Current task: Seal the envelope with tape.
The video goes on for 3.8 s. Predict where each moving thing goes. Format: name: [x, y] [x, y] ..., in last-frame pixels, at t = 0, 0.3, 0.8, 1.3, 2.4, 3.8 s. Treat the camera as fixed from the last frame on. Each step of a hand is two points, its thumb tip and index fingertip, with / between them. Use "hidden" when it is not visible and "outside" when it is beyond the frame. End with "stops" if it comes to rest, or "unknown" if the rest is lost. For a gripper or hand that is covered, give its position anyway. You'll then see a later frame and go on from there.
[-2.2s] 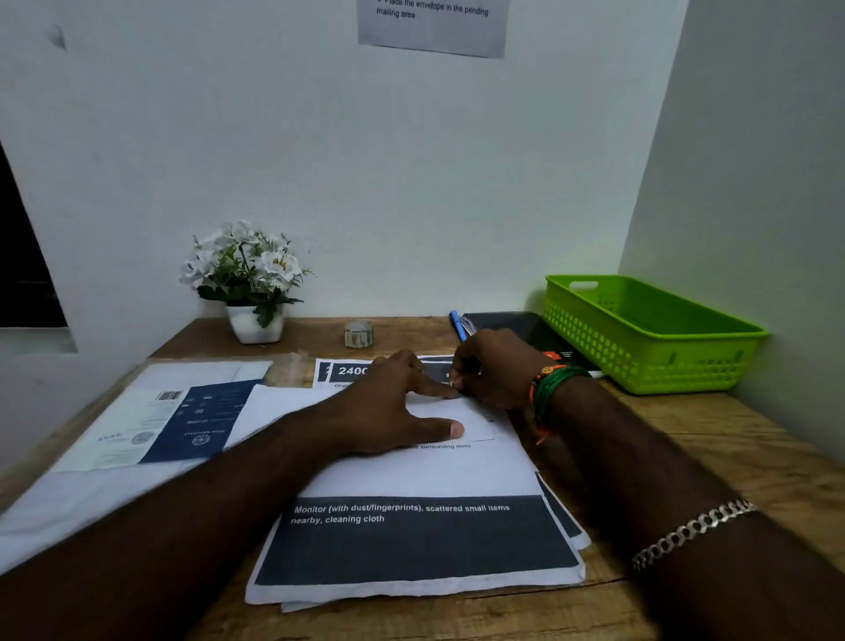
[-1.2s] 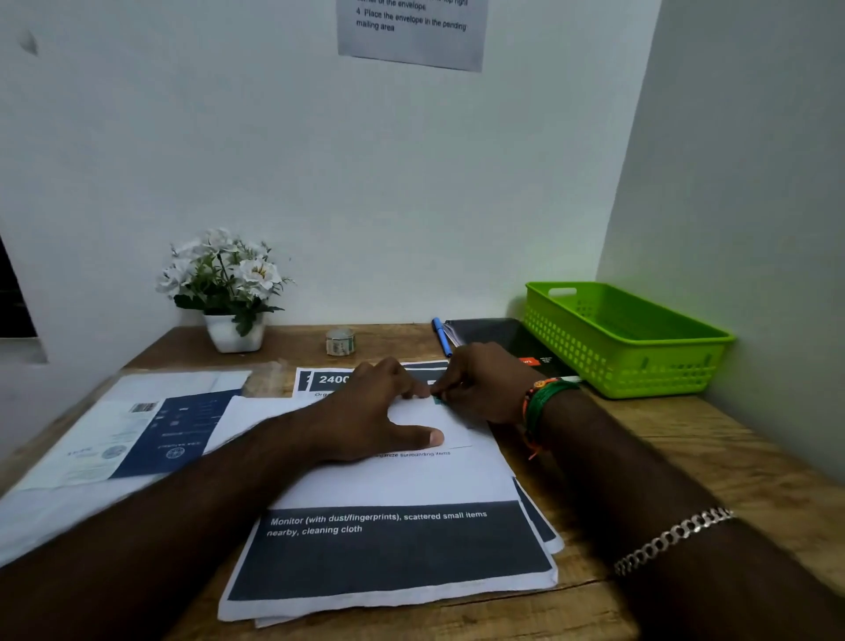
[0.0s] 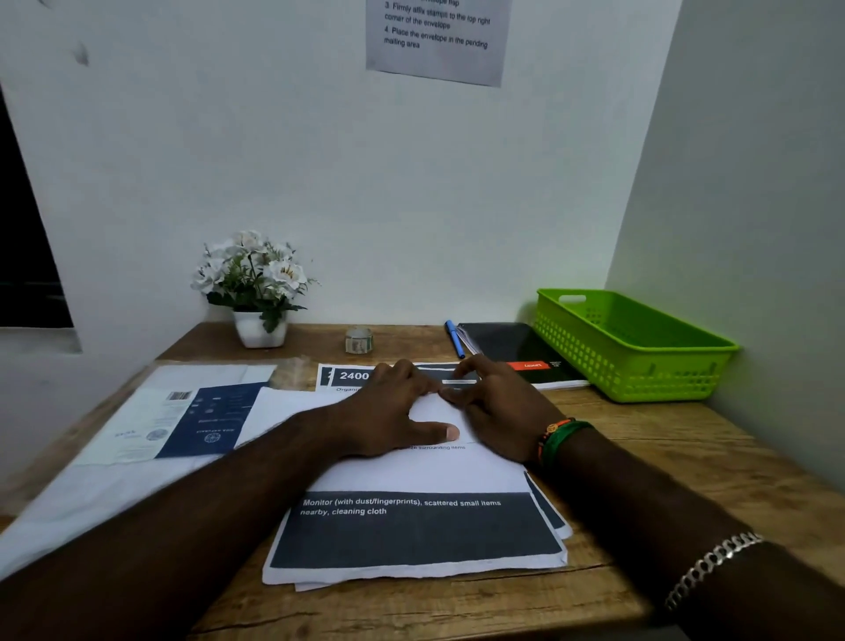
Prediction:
white envelope with green stamp: [376, 418] [376, 418] [377, 418] [377, 417] [359, 413] [677, 336]
left hand: [454, 430]/[446, 385] [453, 430]/[441, 385] [451, 428]/[440, 386] [453, 429]/[441, 385] [252, 388]/[243, 367] [653, 352]/[640, 338]
right hand: [457, 398]/[441, 404] [459, 392]/[451, 398] [471, 401]/[453, 403] [502, 398]/[457, 407] [473, 405]/[481, 392] [708, 353]/[712, 349]

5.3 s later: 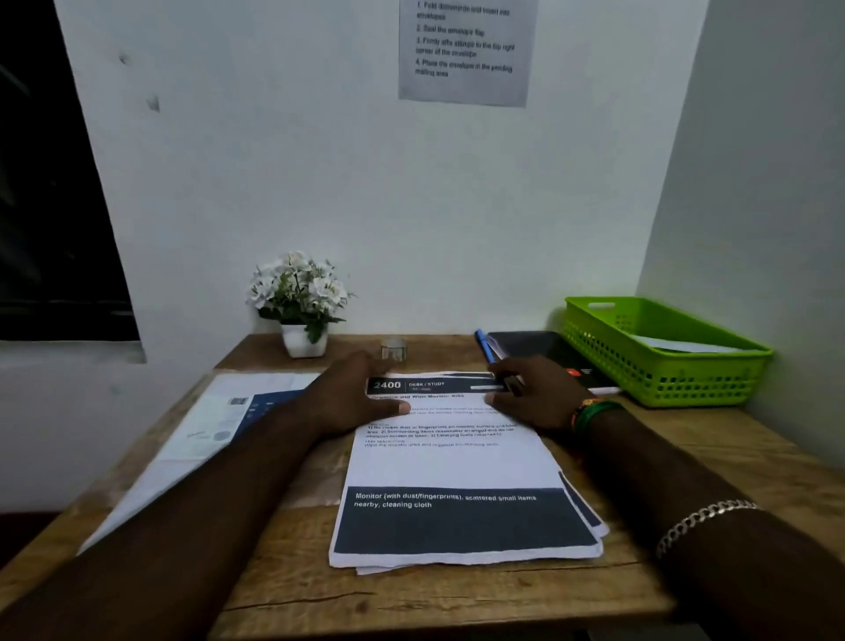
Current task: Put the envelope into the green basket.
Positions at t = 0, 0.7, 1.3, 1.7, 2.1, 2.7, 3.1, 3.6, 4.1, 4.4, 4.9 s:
printed sheet headed 2400: [452, 449] [446, 444] [444, 445] [449, 441] [449, 443] [445, 442] [443, 441] [453, 415] [452, 414] [455, 419] [449, 425]
left hand: [415, 406]/[402, 380] [424, 382]/[404, 385] [418, 407]/[421, 380] [418, 406]/[420, 383] [436, 409]/[443, 381] [426, 400]/[412, 375] [424, 396]/[422, 368] [413, 360]/[409, 359] [378, 370]/[372, 373] [386, 362]/[380, 368] [418, 414]/[412, 396]
right hand: [487, 398]/[492, 379] [495, 345]/[496, 340] [441, 408]/[438, 390] [493, 381]/[514, 396] [457, 401]/[461, 397] [462, 400]/[468, 402] [483, 387]/[478, 374] [497, 365]/[500, 363] [506, 373]/[511, 376] [514, 406]/[506, 399] [459, 414]/[449, 387]

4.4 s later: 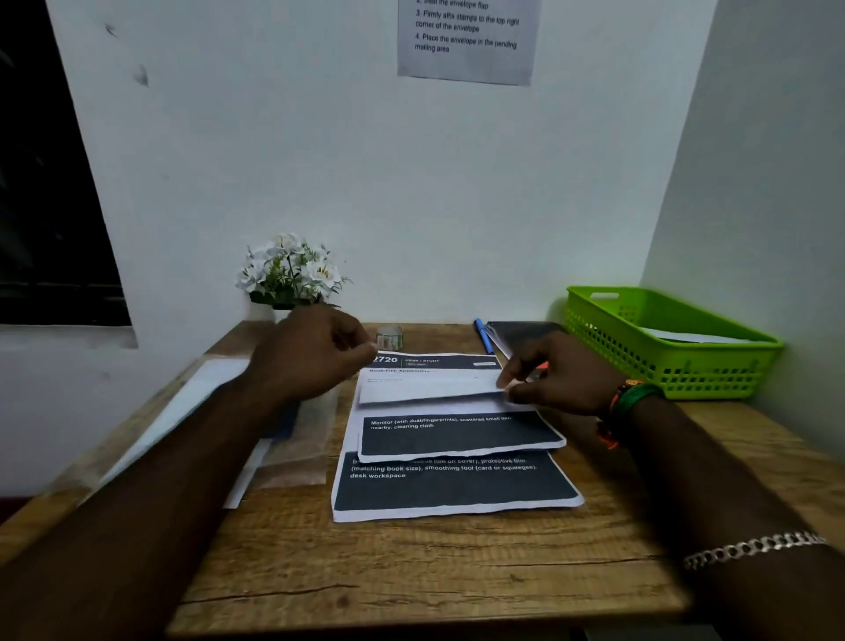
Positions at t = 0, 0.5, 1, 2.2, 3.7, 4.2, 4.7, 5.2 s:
printed sheet headed 2400: [449, 407] [442, 413] [445, 411] [447, 404] [438, 393] [436, 395] [439, 393] [430, 394]
left hand: [378, 348]/[373, 354] [412, 402]/[406, 384] [406, 399]/[407, 382] [438, 376]/[429, 352] [396, 382]/[391, 369] [415, 392]/[406, 377] [419, 393]/[425, 379] [380, 365]/[358, 365]
right hand: [511, 395]/[503, 388] [453, 403]/[444, 376] [481, 382]/[476, 374] [463, 360]/[466, 363] [501, 374]/[494, 370] [460, 389]/[462, 395] stops

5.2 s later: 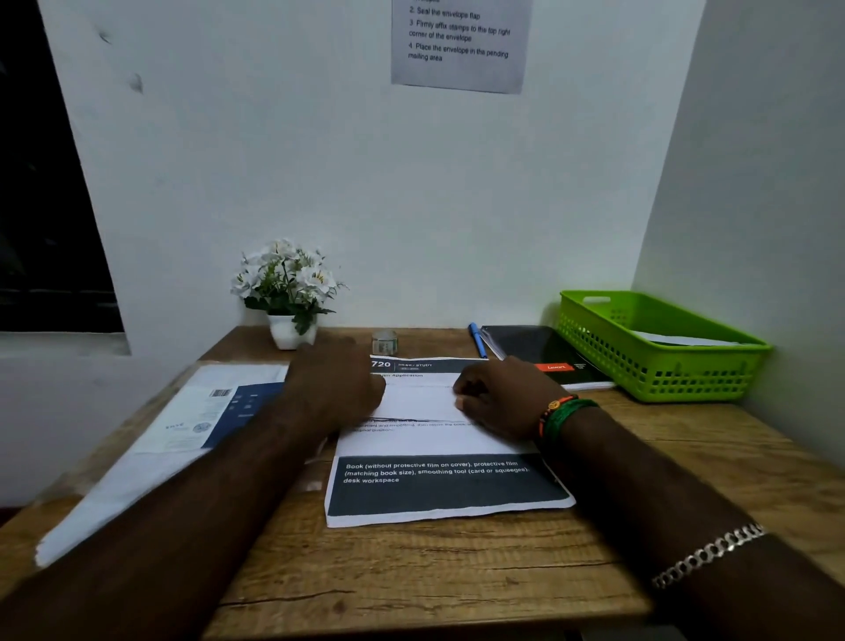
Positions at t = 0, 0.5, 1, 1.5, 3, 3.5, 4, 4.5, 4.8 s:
printed sheet headed 2400: [425, 399] [433, 400] [436, 383] [439, 381] [438, 414] stops
plain white envelope: [149, 467] [149, 467] [149, 467] [149, 467] [148, 507] [146, 492] [113, 428] [320, 291] [320, 333]
left hand: [375, 370]/[353, 371] [422, 394]/[408, 374] [384, 343]/[376, 358] [379, 342]/[380, 353] [75, 559]/[144, 495] [102, 507]/[130, 491] [83, 473]/outside [370, 353]/[268, 180] [378, 378]/[403, 239]
right hand: [460, 398]/[461, 395] [451, 384]/[453, 381] [472, 359]/[480, 366] [491, 350]/[503, 371] [168, 547]/[136, 513] [168, 508]/[160, 493] [127, 407]/[121, 419] [405, 234]/[398, 233] [450, 299]/[449, 298]

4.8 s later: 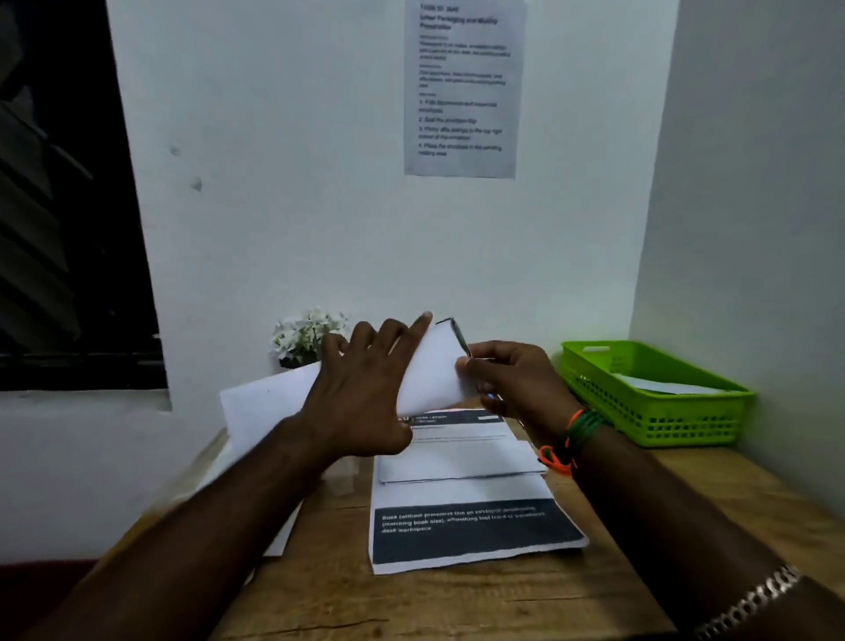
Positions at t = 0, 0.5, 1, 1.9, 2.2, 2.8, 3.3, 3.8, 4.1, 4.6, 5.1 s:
printed sheet headed 2400: [459, 459] [459, 459] [459, 459] [459, 459] [459, 459] [457, 461] [505, 403] [504, 390] [507, 409] [473, 410] [468, 398]
plain white envelope: [350, 393] [349, 414] [354, 405] [373, 425] [384, 436] [350, 419] [336, 412] [333, 410] [335, 409] [350, 411] [352, 413]
left hand: [401, 431]/[419, 313] [398, 445]/[419, 355] [403, 447]/[444, 360] [411, 465]/[430, 373] [430, 476]/[443, 374] [405, 464]/[392, 376] [397, 455]/[379, 372] [395, 451]/[375, 368] [397, 451]/[379, 367] [414, 449]/[403, 365] [419, 443]/[400, 356]
right hand: [460, 363]/[459, 361] [458, 378]/[442, 399] [476, 401]/[462, 404] [467, 406]/[451, 400] [464, 423]/[452, 407] [486, 461]/[488, 436] [532, 396]/[537, 397] [537, 386]/[539, 385] [533, 399]/[535, 397] [506, 369]/[506, 358] [516, 355]/[493, 379]

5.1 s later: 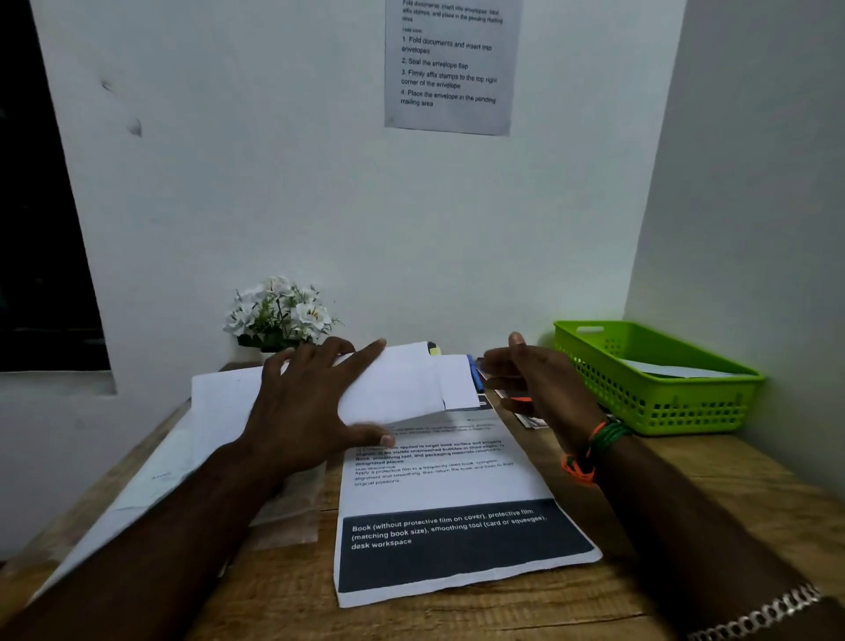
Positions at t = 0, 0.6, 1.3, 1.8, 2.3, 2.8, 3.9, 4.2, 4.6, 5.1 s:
plain white envelope: [321, 399] [340, 408] [352, 405] [360, 397] [382, 346] [344, 392] [403, 440] [403, 442] [410, 439] [410, 439]
small roll of stamp tape: hidden hidden hidden hidden hidden hidden [380, 378] [381, 379] [436, 358] [451, 362]
left hand: [398, 435]/[377, 333] [418, 443]/[399, 340] [437, 441]/[423, 340] [474, 361]/[480, 346] [264, 208]/[264, 208] [212, 358]/[208, 353] [362, 391]/[401, 354] [372, 383]/[394, 367] [431, 363]/[426, 351] [459, 377]/[457, 351]
right hand: [512, 332]/[484, 360] [457, 375]/[445, 393] [466, 376]/[463, 361] [485, 348]/[487, 344] [450, 385]/[440, 370] [447, 434]/[433, 406] [467, 407]/[465, 407] [458, 405]/[457, 405] [460, 387]/[456, 365] [459, 369]/[465, 354]

